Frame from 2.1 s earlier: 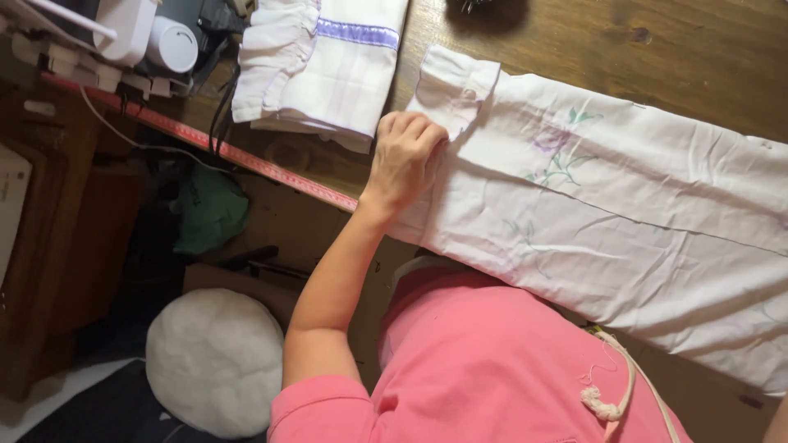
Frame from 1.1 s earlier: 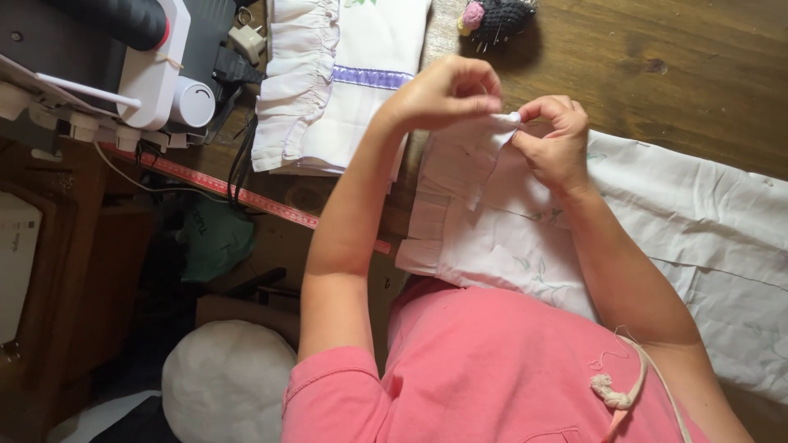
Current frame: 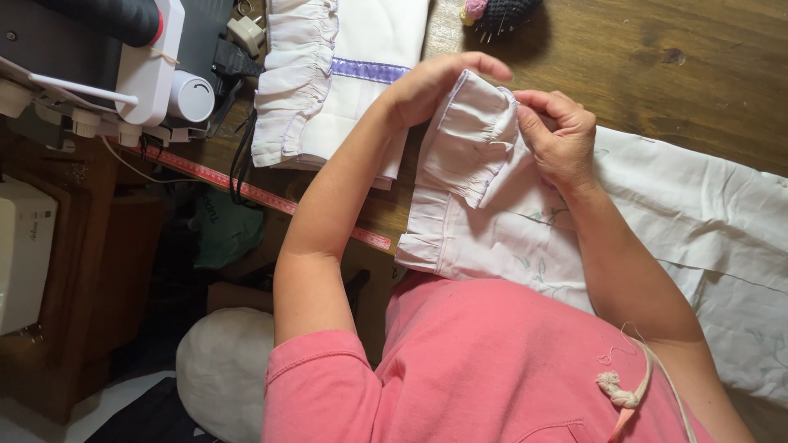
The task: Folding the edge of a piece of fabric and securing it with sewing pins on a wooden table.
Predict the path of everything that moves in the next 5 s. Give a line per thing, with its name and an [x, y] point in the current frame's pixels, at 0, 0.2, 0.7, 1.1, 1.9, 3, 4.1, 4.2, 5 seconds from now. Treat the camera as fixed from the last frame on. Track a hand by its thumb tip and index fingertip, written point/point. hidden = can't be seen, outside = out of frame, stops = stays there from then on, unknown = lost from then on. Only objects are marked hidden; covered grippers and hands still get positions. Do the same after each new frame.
white floral fabric with ruffled end: [609, 240] [607, 241] [607, 243] [601, 242] [606, 241] [606, 240] [599, 239] [600, 240] [573, 233]
left hand: [488, 66]/[506, 76] [537, 104]/[515, 97] [538, 146]/[494, 110] [495, 111]/[482, 111] [463, 136]/[453, 99] [512, 122]/[490, 97] [472, 141]/[463, 82] [462, 137]/[463, 81] [476, 182]/[462, 160]
right hand: [517, 106]/[515, 95] [514, 105]/[520, 101] [511, 107]/[514, 107] [511, 108]/[508, 107] [515, 105]/[514, 109] [521, 105]/[524, 100] [504, 153]/[507, 125] [474, 201]/[471, 158] [483, 212]/[506, 159]

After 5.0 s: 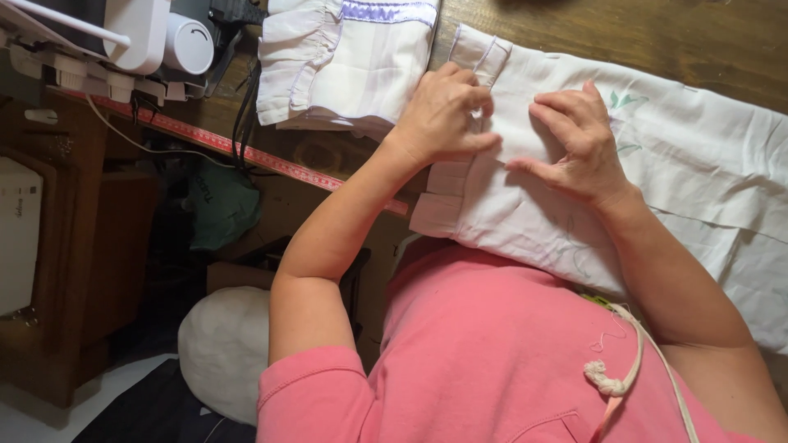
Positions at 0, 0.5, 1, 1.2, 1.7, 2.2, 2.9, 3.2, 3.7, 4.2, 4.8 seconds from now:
white floral fabric with ruffled end: [603, 187] [601, 194] [617, 205] [613, 196] [623, 200] [629, 199] [639, 199] [636, 198] [629, 198] stops
left hand: [498, 137]/[483, 115] [465, 99]/[480, 98] [523, 120]/[461, 123] [498, 122]/[504, 79] [540, 119]/[512, 66] [566, 93]/[553, 71] [555, 108]/[542, 80] [557, 126]/[529, 98] [510, 85]/[519, 82] [520, 87]/[500, 61] [511, 41]/[534, 42]
right hand: [506, 169]/[532, 111] [548, 123]/[540, 120] [556, 122]/[569, 121] [567, 109]/[580, 111] [589, 78]/[600, 77] [568, 92]/[587, 76] [604, 64]/[603, 61] [590, 76]/[597, 64] [580, 77]/[590, 75] [554, 96]/[580, 79] [572, 93]/[582, 82]

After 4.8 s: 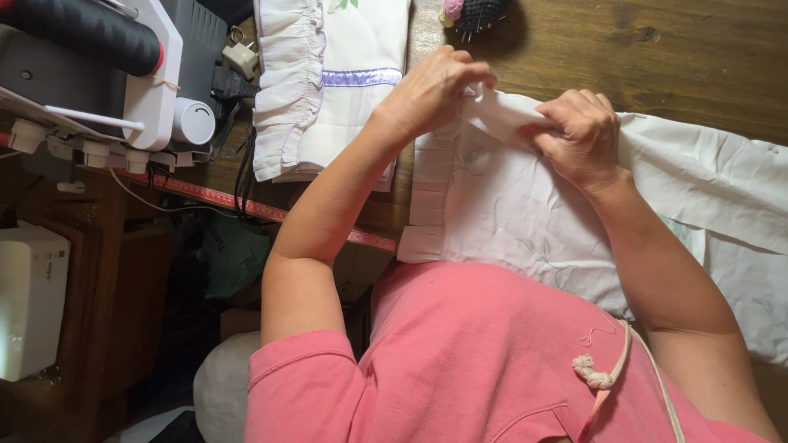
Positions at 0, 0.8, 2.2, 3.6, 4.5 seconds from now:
white floral fabric with ruffled end: [597, 219] [586, 218] [582, 213] [587, 220] [582, 220]
left hand: [469, 88]/[489, 87] [460, 82]/[497, 37] [464, 74]/[466, 65] [457, 110]/[463, 109] [418, 104]/[432, 103]
right hand: [533, 125]/[539, 116] [468, 113]/[497, 77] [482, 77]/[485, 72] [551, 124]/[542, 131] [542, 129]/[523, 132]

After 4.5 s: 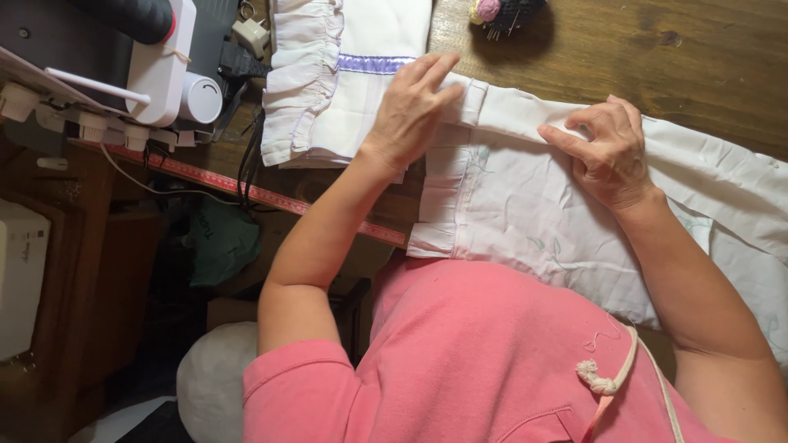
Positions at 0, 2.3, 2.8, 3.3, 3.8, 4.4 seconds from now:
white floral fabric with ruffled end: [597, 221] [620, 182] [597, 187] [588, 185] [586, 184] [593, 185]
sewing pin: hidden hidden outside [496, 75] [492, 80] [487, 78]
left hand: [436, 95]/[452, 95] [516, 141]/[534, 99] [512, 139]/[530, 102] [505, 138]/[508, 109] [472, 116]/[469, 105] [476, 117]/[482, 114]
right hand: [561, 127]/[543, 130] [719, 14]/outside outside/[584, 3] [507, 57]/[515, 59] [499, 69]/[504, 71] [496, 72]/[499, 72]

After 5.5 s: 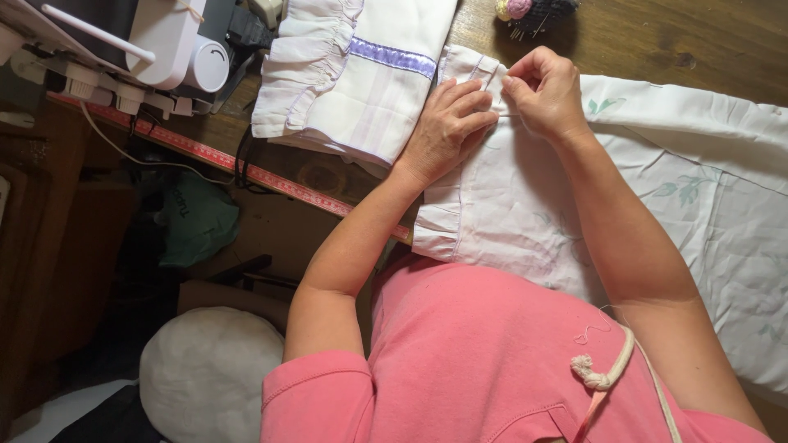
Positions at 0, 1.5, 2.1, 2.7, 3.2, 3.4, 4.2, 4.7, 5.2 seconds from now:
white floral fabric with ruffled end: [597, 197] [634, 204] [655, 212] [663, 213] [662, 211] [661, 211] [657, 211] [641, 208] [636, 200]
left hand: [494, 122]/[496, 120] [552, 129]/[576, 77] [618, 84]/[616, 78] [605, 80]/[619, 75] [573, 101]/[600, 89] [568, 140]/[601, 103] [591, 171]/[618, 114] [591, 169]/[623, 131] [600, 169]/[623, 129]
right hand: [506, 78]/[512, 79] [712, 135]/[708, 111] [763, 118]/[756, 116] [749, 123]/[733, 88] [750, 130]/[719, 116] [755, 155]/[722, 117] [616, 155]/[655, 86] [636, 38]/[646, 20] outside

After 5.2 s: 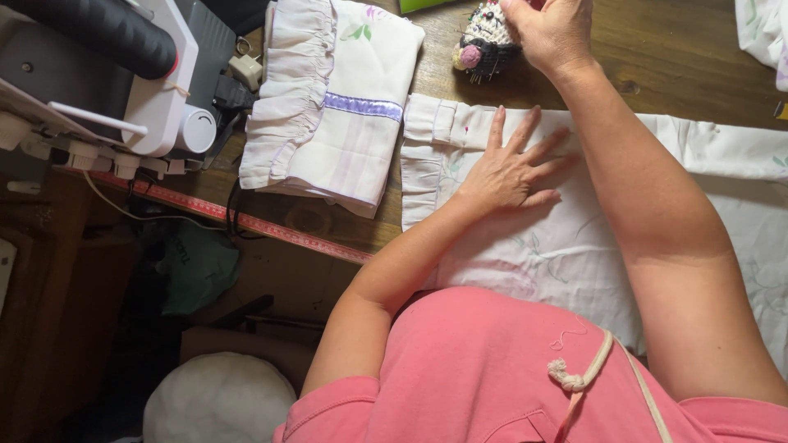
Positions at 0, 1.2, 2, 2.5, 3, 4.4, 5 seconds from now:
sewing pin: [505, 5] [575, 124] [572, 126] [572, 126] [571, 128] hidden hidden
left hand: [561, 196]/[577, 158] [561, 200]/[573, 155] [561, 199]/[574, 154] [560, 199]/[574, 154] [558, 196]/[572, 154] [506, 171]/[482, 118] [476, 118]/[471, 92]
right hand: outside/[530, 14] [573, 123]/[580, 123] [568, 121]/[579, 120] [569, 121]/[579, 121] [567, 128]/[576, 124] [498, 123]/[503, 103] [490, 117]/[491, 113]

